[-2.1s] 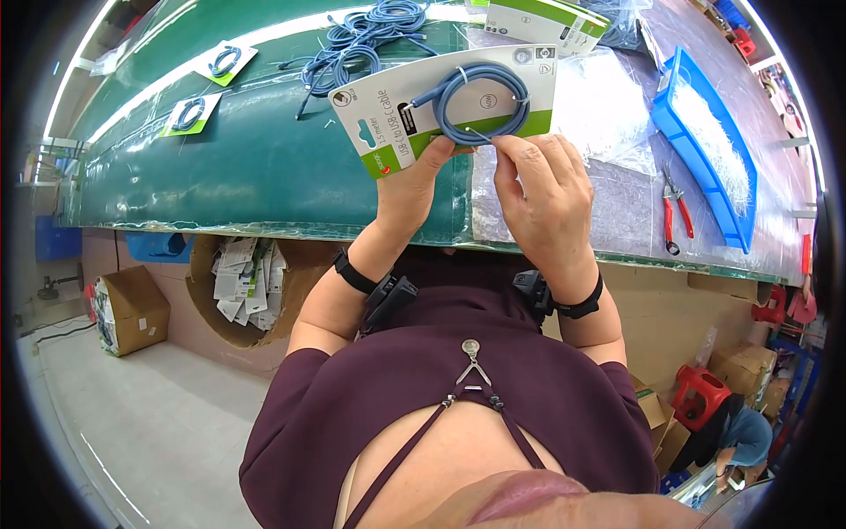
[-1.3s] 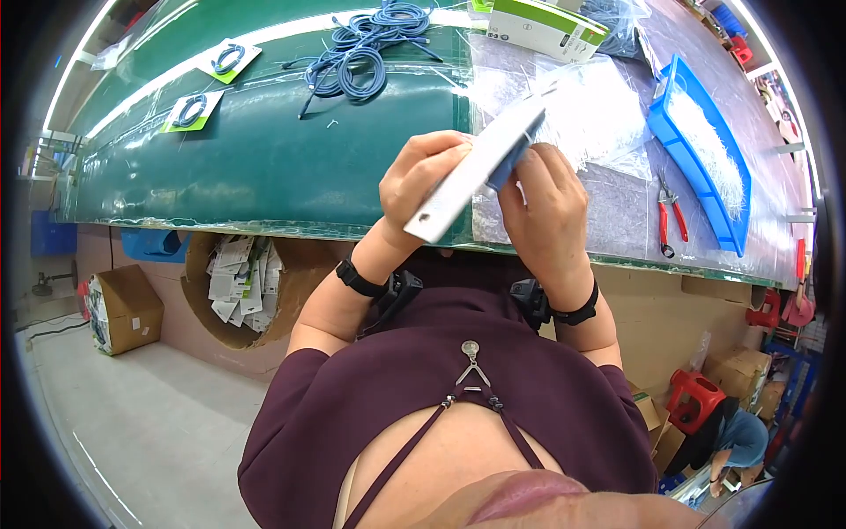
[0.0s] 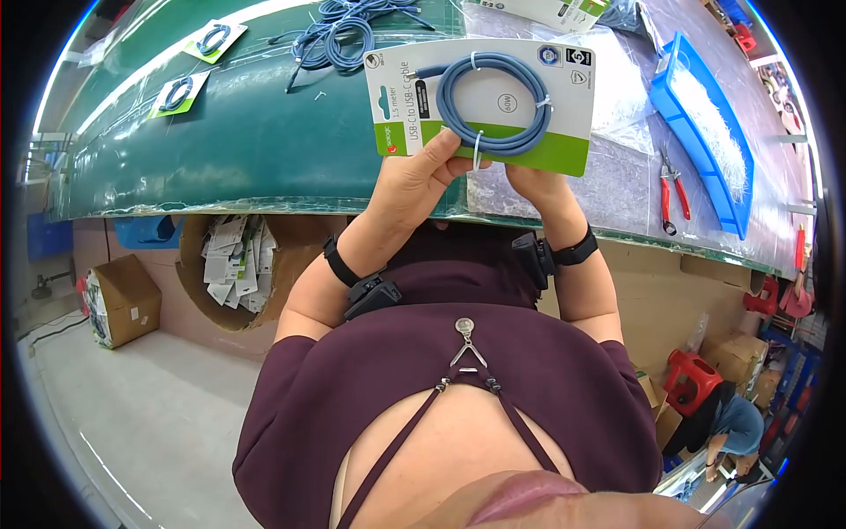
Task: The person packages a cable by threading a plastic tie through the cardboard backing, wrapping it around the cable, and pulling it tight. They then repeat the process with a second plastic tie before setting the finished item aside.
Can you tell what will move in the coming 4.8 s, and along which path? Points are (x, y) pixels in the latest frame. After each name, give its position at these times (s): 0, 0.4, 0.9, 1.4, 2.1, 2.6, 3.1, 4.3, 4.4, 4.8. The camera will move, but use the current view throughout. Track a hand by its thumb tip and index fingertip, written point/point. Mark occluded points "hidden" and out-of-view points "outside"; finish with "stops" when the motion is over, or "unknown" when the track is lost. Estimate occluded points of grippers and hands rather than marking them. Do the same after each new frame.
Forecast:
green and white cardboard backing card: (478, 106) (474, 108) (462, 103) (466, 102) (487, 103) (497, 125) (476, 95) (500, 105) (507, 76) (489, 63)
coiled blue USB-C cable: (493, 104) (496, 109) (484, 101) (482, 101) (503, 104) (513, 129) (501, 106) (509, 119) (516, 94) (511, 87)
white plastic zip tie: (477, 148) (487, 145) (476, 134) (467, 133) (480, 134) (485, 151) (483, 130) hidden hidden hidden
left hand: (445, 133)/(456, 108) (448, 135)/(454, 109) (445, 130)/(444, 100) (449, 130)/(451, 105) (443, 119)/(464, 101) (448, 131)/(476, 123) (441, 101)/(461, 87) (493, 99)/(489, 55) (503, 97)/(490, 46) (494, 114)/(490, 93)
right hand: (488, 131)/(500, 95) (477, 130)/(484, 97) (479, 125)/(478, 100) (489, 126)/(484, 107) (502, 129)/(502, 104) (497, 143)/(501, 116) (519, 108)/(562, 67) (529, 131)/(537, 101) (539, 109)/(555, 81) (533, 106)/(569, 77)

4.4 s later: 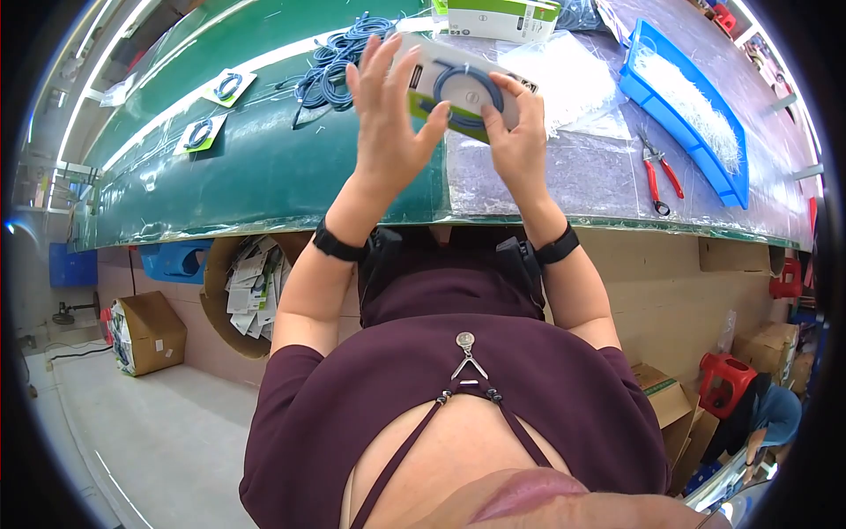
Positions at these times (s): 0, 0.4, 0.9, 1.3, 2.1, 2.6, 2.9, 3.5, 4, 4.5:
green and white cardboard backing card: (456, 85) (439, 77) (442, 83) (436, 84) (449, 113) (457, 104) (407, 112) (419, 116) (420, 83) (424, 62)
coiled blue USB-C cable: (467, 98) (461, 93) (466, 101) (455, 100) (469, 131) (471, 122) (418, 130) (428, 132) (407, 83) hidden
white plastic zip tie: hidden hidden hidden hidden hidden (444, 124) (391, 136) (403, 137) hidden hidden
white plastic zip tie: hidden hidden hidden hidden hidden hidden hidden (528, 101) (498, 97) (492, 112)
left hand: (440, 97)/(417, 58) (448, 117)/(446, 102) (446, 114)/(445, 105) (437, 112)/(441, 105) (447, 135)/(460, 125) (458, 137)/(463, 125) (413, 151)/(410, 133) (421, 150)/(420, 133) (391, 103)/(422, 98) (422, 84)/(432, 86)
right hand: (490, 107)/(497, 79) (482, 105)/(513, 74) (488, 115)/(517, 80) (482, 120)/(506, 85) (474, 168)/(466, 162) (487, 123)/(489, 124) (454, 148)/(459, 137) (531, 98)/(535, 95) (503, 80)/(503, 74) (492, 106)/(490, 95)

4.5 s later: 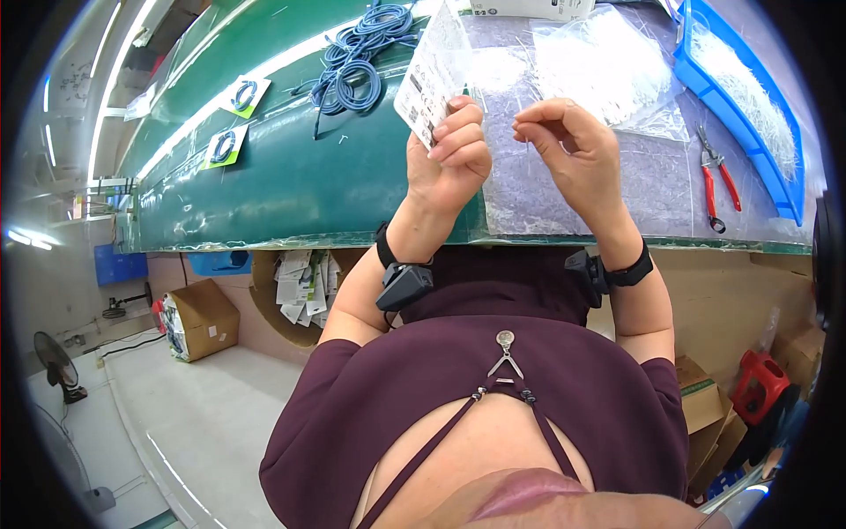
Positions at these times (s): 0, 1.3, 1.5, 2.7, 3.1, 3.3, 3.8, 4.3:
green and white cardboard backing card: (436, 73) (445, 79) (445, 79) (472, 73) (463, 78) (454, 80) (564, 190) (602, 198)
white plastic zip tie: hidden hidden hidden (451, 94) (454, 104) (442, 105) (465, 141) (504, 135)
white plastic zip tie: (525, 136) (470, 129) (470, 132) hidden hidden hidden hidden hidden
left hand: (437, 100)/(450, 103) (460, 111)/(460, 115) (455, 108)/(460, 115) (476, 108)/(480, 87) (479, 119)/(476, 97) (467, 120)/(467, 98) (481, 154)/(467, 128) (496, 174)/(484, 144)
right hand: (524, 127)/(521, 114) (514, 133)/(506, 124) (516, 134)/(508, 125) (575, 126)/(579, 105) (519, 135)/(505, 121) (520, 132)/(510, 114) (513, 179)/(510, 145) (529, 195)/(528, 157)

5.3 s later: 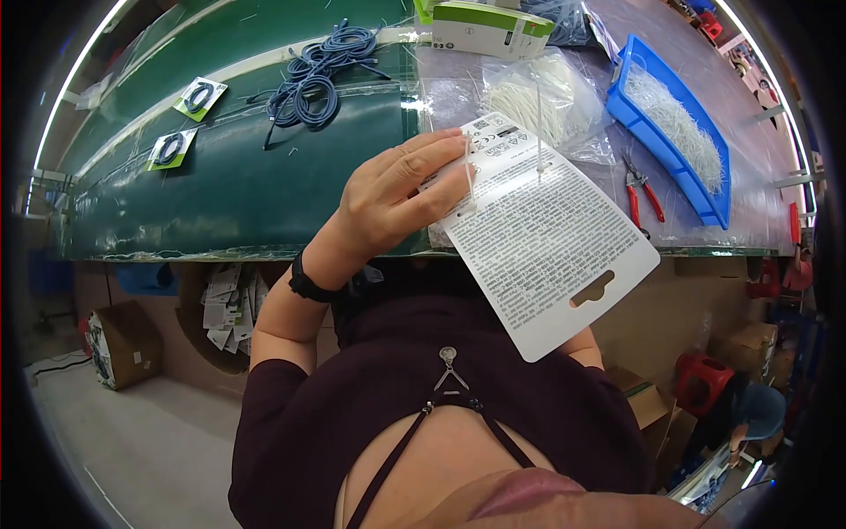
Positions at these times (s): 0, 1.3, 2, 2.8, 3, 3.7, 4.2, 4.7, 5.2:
green and white cardboard backing card: (545, 231) (424, 95) (419, 87) (433, 86) (438, 85) (525, 200) (521, 192) (432, 120) (434, 122)
coiled blue USB-C cable: hidden (441, 111) (437, 110) (447, 116) (448, 121) hidden hidden (438, 136) (442, 140)
white plastic zip tie: (468, 179) (408, 121) (407, 119) (414, 131) (415, 137) hidden hidden (399, 134) (408, 138)
white plastic zip tie: hidden (462, 157) (453, 155) (448, 148) (447, 149) hidden hidden (440, 173) (452, 172)
left hand: (456, 187)/(461, 165) (438, 141)/(426, 113) (438, 141)/(420, 111) (437, 144)/(423, 126) (436, 149)/(422, 132) (438, 176)/(441, 169) (433, 174)/(437, 164) (419, 159)/(421, 128) (426, 161)/(430, 136)
right hand: (492, 241)/(497, 207) (484, 149)/(487, 142) (467, 143)/(470, 134) (468, 153)/(465, 144) (465, 154)/(463, 146) (478, 192)/(497, 154) (467, 189)/(488, 154) (455, 163)/(457, 128) (459, 165)/(454, 144)

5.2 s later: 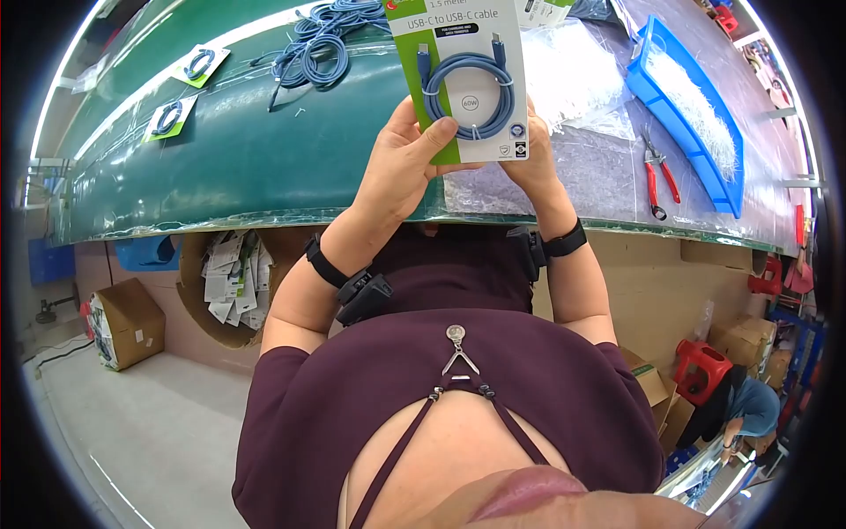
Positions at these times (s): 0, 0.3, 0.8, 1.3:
green and white cardboard backing card: (460, 77) (456, 81) (417, 78) (403, 79)
coiled blue USB-C cable: (468, 97) (466, 101) (422, 99) (413, 105)
white plastic zip tie: (431, 93) (429, 101) (390, 99) (381, 106)
white plastic zip tie: (475, 132) (474, 136) (431, 133) (417, 133)
left hand: (452, 117)/(454, 92) (448, 122)/(453, 100) (404, 120)/(412, 98) (394, 127)/(394, 98)
right hand: (482, 126)/(478, 103) (478, 124)/(479, 100) (503, 101)/(499, 90) (444, 55)/(438, 40)

